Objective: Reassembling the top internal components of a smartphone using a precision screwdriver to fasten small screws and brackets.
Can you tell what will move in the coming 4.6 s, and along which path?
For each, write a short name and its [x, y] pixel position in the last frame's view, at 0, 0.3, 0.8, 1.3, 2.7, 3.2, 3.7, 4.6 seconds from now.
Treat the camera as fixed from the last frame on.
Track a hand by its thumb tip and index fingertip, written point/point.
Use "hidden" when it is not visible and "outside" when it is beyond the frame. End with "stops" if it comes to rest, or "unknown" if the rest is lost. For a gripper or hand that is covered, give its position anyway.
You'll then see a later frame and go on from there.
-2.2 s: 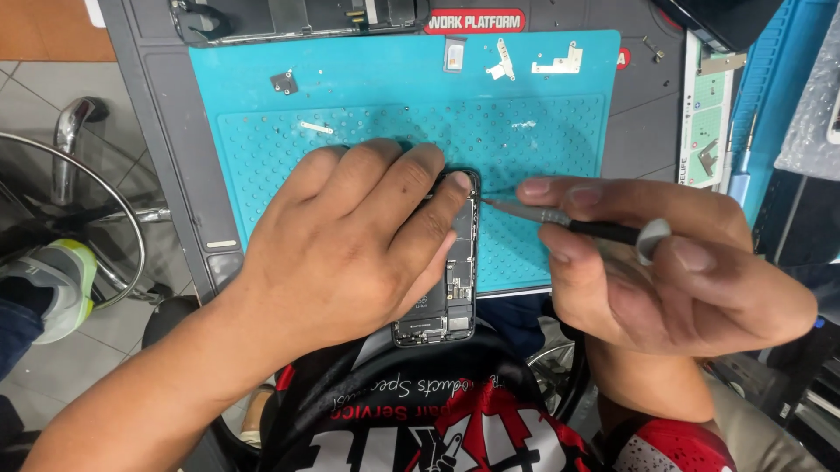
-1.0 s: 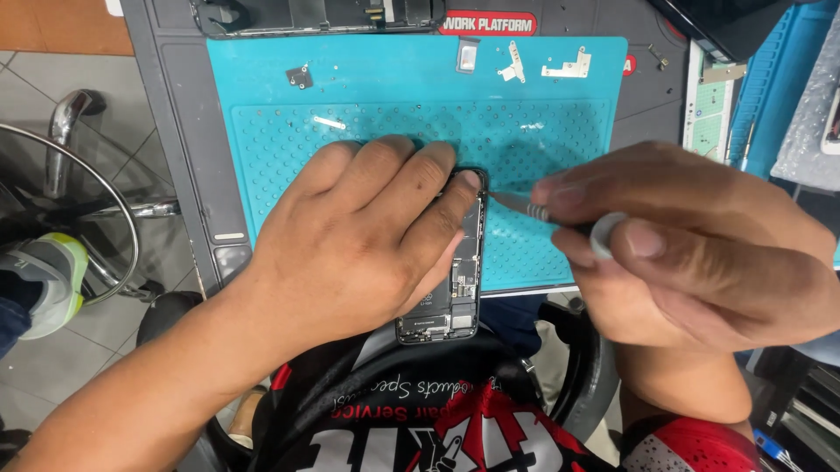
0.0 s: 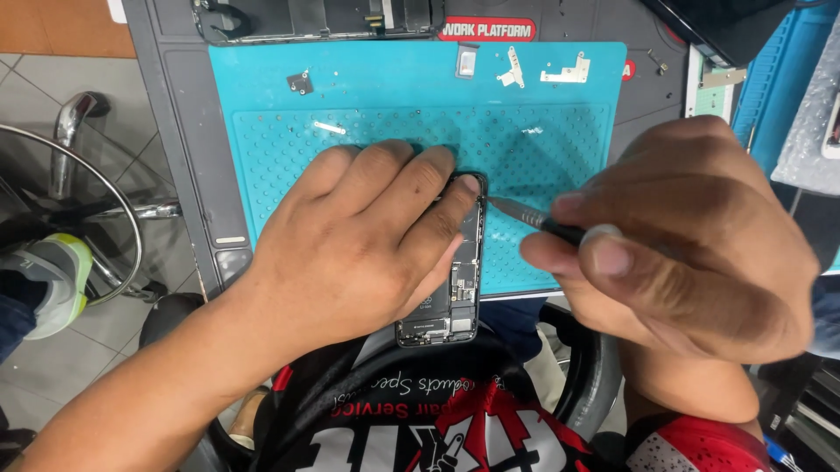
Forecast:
silver screwdriver with black grip: [549, 224] [555, 230] [537, 220] [564, 220] [647, 159] [649, 165] [646, 227] [629, 306]
right hand: [527, 245]/[586, 249] [535, 261]/[596, 265] [540, 255]/[568, 243] [554, 256]/[602, 251] [644, 182]/[674, 169] [641, 176]/[662, 162] [645, 243]/[666, 214] [609, 332]/[635, 304]

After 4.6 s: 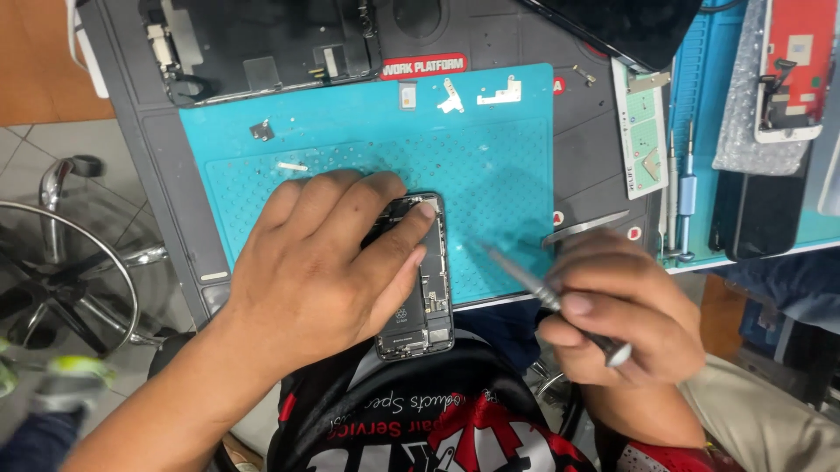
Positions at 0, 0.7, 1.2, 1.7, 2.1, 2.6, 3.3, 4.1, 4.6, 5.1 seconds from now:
silver screwdriver with black grip: [551, 300] [576, 187] stops
blue precision screwdriver: [686, 194] [686, 194] [772, 225] [538, 270] [504, 260] [509, 259] [426, 224] [340, 212] [275, 212] [317, 209]
left hand: [421, 242]/[423, 207] [419, 244]/[427, 208] [414, 243]/[417, 211] [414, 240]/[414, 214] [417, 240]/[413, 210] [415, 238]/[412, 210] [420, 250]/[412, 210] [419, 244]/[405, 212] stops
right hand: [557, 328]/[578, 299] [702, 214]/[716, 199] [783, 247]/[782, 238] [693, 279]/[621, 255] [570, 283]/[625, 270] [574, 288]/[624, 247] [548, 245]/[661, 212] [453, 242]/[496, 213] [442, 256]/[473, 218] [475, 248]/[455, 205]

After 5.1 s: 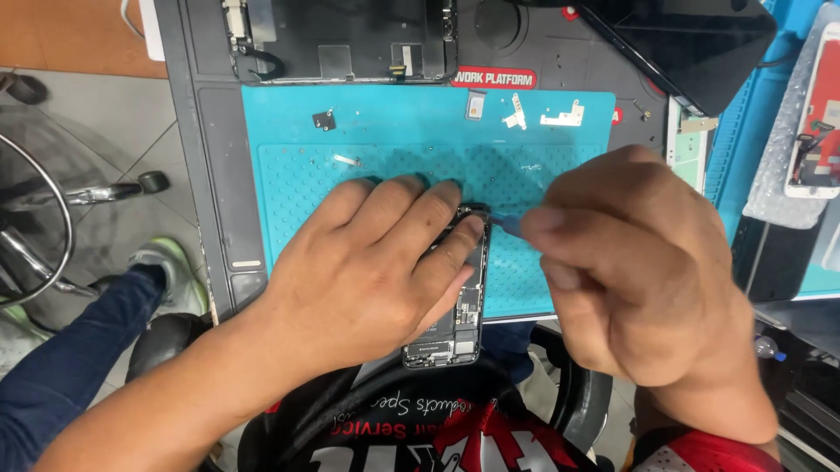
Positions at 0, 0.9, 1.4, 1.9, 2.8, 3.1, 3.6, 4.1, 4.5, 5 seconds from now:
blue precision screwdriver: [514, 227] [528, 246] [539, 237] [589, 245] [635, 291] stops
right hand: [565, 269]/[548, 223] [576, 298]/[577, 296] [569, 254]/[601, 280] [644, 264]/[670, 286] [630, 306]/[754, 351] [618, 303]/[753, 346] [622, 306]/[755, 355] [619, 305]/[751, 353] stops

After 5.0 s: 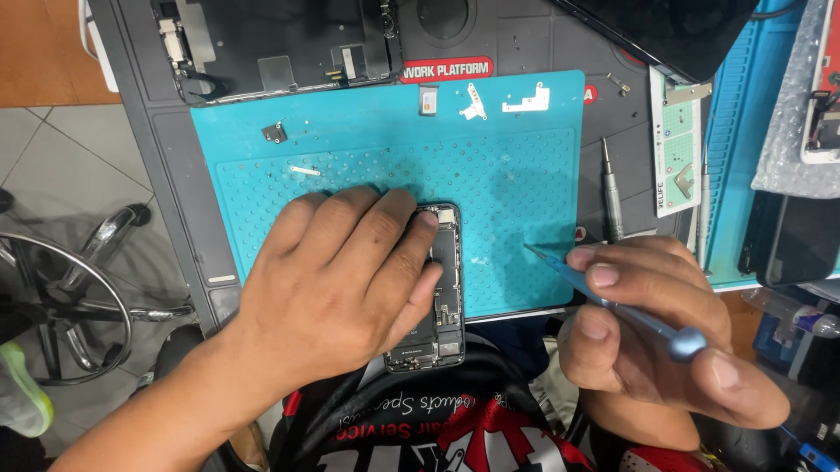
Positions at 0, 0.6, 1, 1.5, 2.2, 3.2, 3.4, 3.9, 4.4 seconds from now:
blue precision screwdriver: [593, 290] [593, 291] [595, 299] [581, 293] [589, 288] [584, 228] [573, 224] [570, 233] [550, 225]
left hand: [437, 268]/[425, 218] [421, 261]/[417, 224] [332, 235]/[344, 227] [256, 288]/[265, 299] [412, 289]/[397, 236] [404, 290]/[396, 241] [392, 297]/[386, 261] [392, 308]/[379, 278] [391, 305]/[378, 279]
right hand: [593, 304]/[704, 357] [590, 305]/[704, 359] [598, 321]/[700, 368] [590, 308]/[689, 354] [597, 304]/[706, 349] [625, 255]/[720, 289] [605, 243]/[706, 270] [605, 246]/[695, 285] [578, 244]/[666, 282]

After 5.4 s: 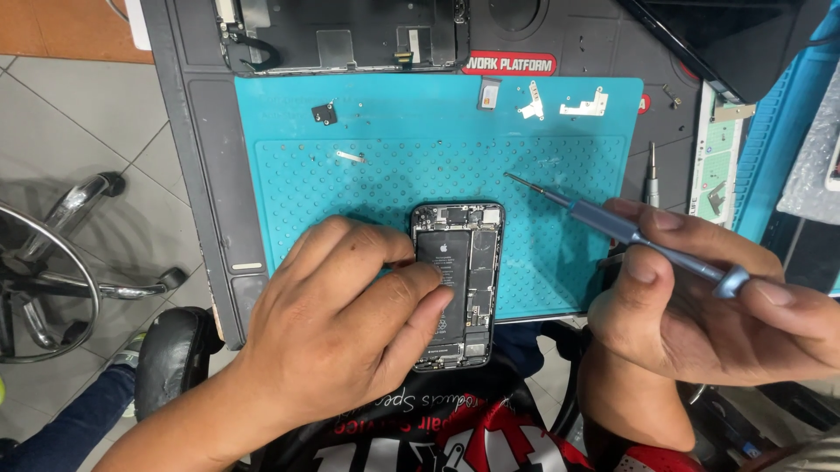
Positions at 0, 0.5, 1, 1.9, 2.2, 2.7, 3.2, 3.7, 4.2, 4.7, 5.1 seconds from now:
blue precision screwdriver: [619, 229] [624, 234] [637, 241] [663, 276] [660, 269] [650, 248] [586, 318] [573, 316] [572, 315] [577, 312] [576, 280]
left hand: [443, 292]/[427, 277] [446, 292]/[430, 275] [465, 292]/[448, 275] [484, 185]/[497, 197] [483, 202]/[473, 189] [449, 249]/[430, 244] [443, 245]/[424, 252] [439, 246]/[422, 249] [440, 245]/[421, 251] [447, 249]/[423, 255] [466, 258]/[446, 238]
right hand: [656, 248]/[760, 295] [650, 250]/[763, 298] [664, 265]/[783, 311] [693, 289]/[811, 339] [685, 289]/[800, 336] [636, 252]/outside [577, 305]/[796, 407] [570, 325]/[729, 398] [569, 342]/[721, 393] [599, 330]/[685, 358] [728, 336]/[594, 281]

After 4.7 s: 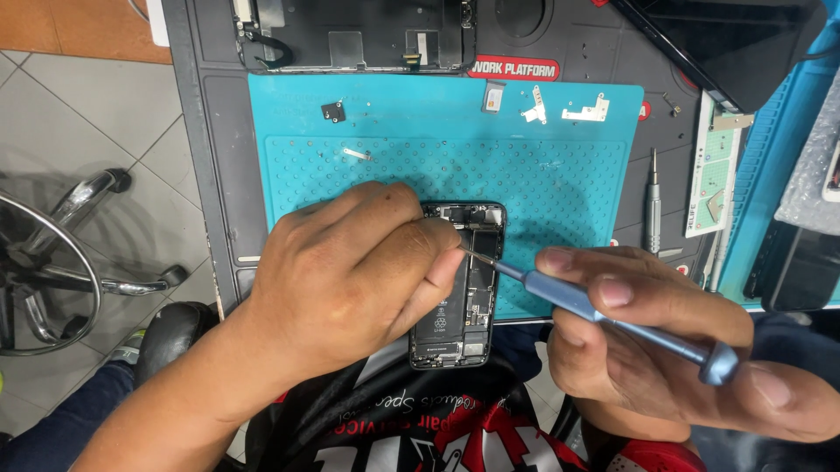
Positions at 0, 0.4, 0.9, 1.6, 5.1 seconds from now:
blue precision screwdriver: [580, 304] [579, 271] [580, 251] [602, 294] hidden
left hand: [453, 238]/[429, 245] [471, 248]/[452, 228] [463, 258]/[457, 219] [486, 279]/[478, 231] unknown
right hand: [601, 324]/[686, 346] [729, 325]/[597, 273] [713, 290]/[607, 254] [578, 293]/[750, 316] [613, 323]/[634, 314]

